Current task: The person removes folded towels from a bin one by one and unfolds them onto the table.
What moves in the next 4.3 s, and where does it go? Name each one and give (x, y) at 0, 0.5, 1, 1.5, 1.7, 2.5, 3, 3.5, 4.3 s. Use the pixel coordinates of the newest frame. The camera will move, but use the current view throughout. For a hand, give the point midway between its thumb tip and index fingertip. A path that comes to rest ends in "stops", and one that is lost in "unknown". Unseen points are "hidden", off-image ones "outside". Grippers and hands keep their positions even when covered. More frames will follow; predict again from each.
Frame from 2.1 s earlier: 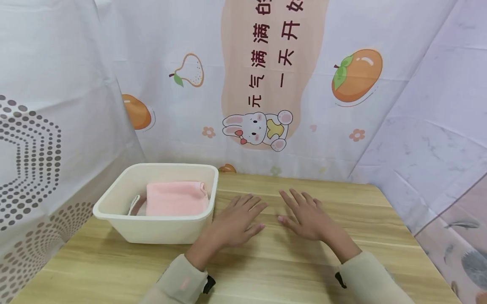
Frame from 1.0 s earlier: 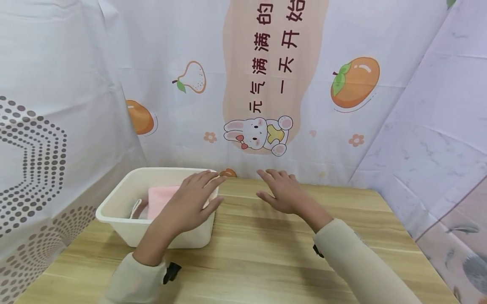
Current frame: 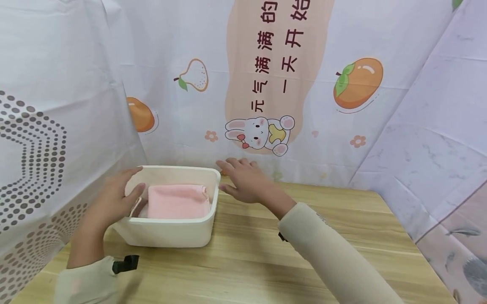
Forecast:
pink towel: (178, 203) (178, 203) (178, 203) (178, 203) (178, 203) (173, 198) (172, 198) (169, 197) (157, 192)
left hand: (138, 177) (108, 185) (104, 191) (101, 195) stops
right hand: (215, 176) (190, 179) (177, 184) (172, 190) (174, 193) (188, 196) (182, 193) (175, 185) (170, 173)

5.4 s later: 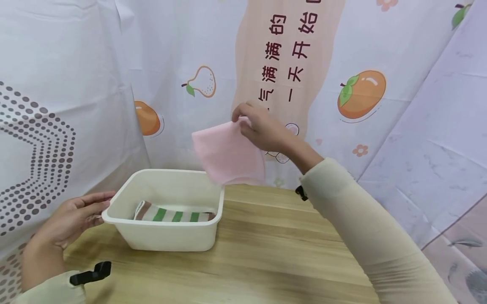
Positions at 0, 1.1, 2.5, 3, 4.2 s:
pink towel: (231, 154) (303, 198) (295, 233) stops
left hand: (105, 201) (109, 200) (110, 198) (110, 191) (228, 180)
right hand: (236, 123) (307, 175) (300, 208) stops

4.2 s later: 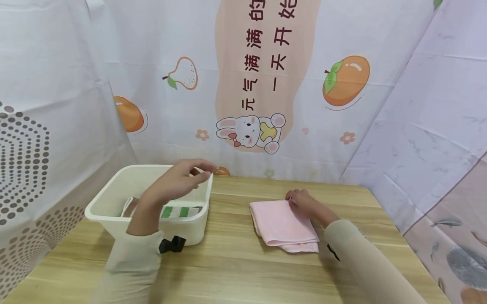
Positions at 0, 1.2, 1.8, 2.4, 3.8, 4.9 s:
pink towel: (284, 225) (288, 224) (283, 223) (281, 211) (284, 216) (286, 220)
left hand: (211, 174) (271, 216) (266, 217) (267, 210) (270, 211) (274, 228)
right hand: (288, 203) (290, 202) (289, 223) (287, 216) (289, 226) (288, 213)

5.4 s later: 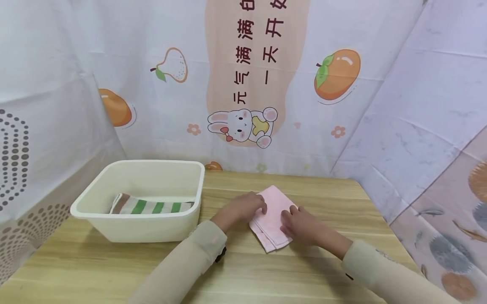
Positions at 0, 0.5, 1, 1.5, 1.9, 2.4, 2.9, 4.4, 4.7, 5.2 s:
pink towel: (273, 218) (279, 218) (274, 219) (268, 221) (268, 222) (267, 224) (267, 225) (295, 224) stops
left hand: (256, 214) (274, 232) (265, 235) (251, 232) (247, 222) (239, 223) (239, 226) (240, 225) (239, 222) (250, 205)
right hand: (284, 226) (279, 203) (280, 215) (279, 229) (267, 208) (247, 200) (250, 201) (338, 210) (336, 213) (322, 209)

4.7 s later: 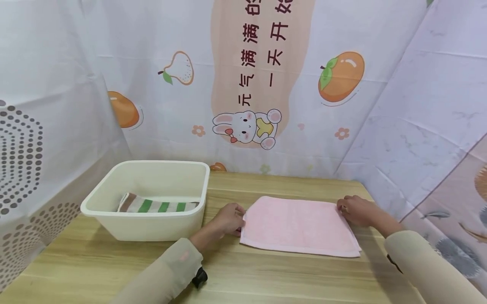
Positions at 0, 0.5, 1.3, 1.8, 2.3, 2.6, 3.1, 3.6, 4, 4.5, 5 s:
pink towel: (299, 225) (298, 225) (297, 225) (297, 225) (296, 225) (295, 225) (297, 225) (294, 227) (286, 237) (280, 246) (279, 246)
left hand: (243, 222) (254, 206) (264, 198) (269, 202) (255, 200) (260, 200) (272, 221) (266, 234) (253, 245) (244, 255) (221, 273)
right hand: (340, 215) (326, 211) (313, 221) (313, 221) (313, 221) (314, 217) (318, 220) (316, 231) (310, 241) (309, 254) (337, 283)

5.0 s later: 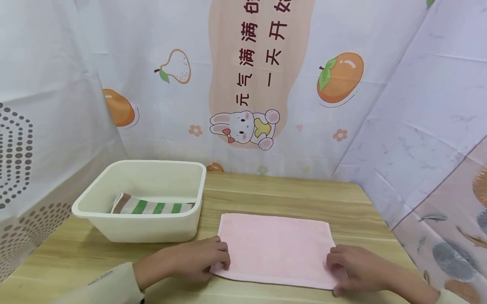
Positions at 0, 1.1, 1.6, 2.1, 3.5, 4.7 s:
pink towel: (275, 248) (277, 247) (277, 246) (280, 241) (278, 221) (276, 224)
left hand: (216, 276) (219, 273) (218, 267) (231, 224) (235, 170) (233, 171)
right hand: (334, 287) (335, 282) (334, 267) (332, 230) (316, 175) (311, 174)

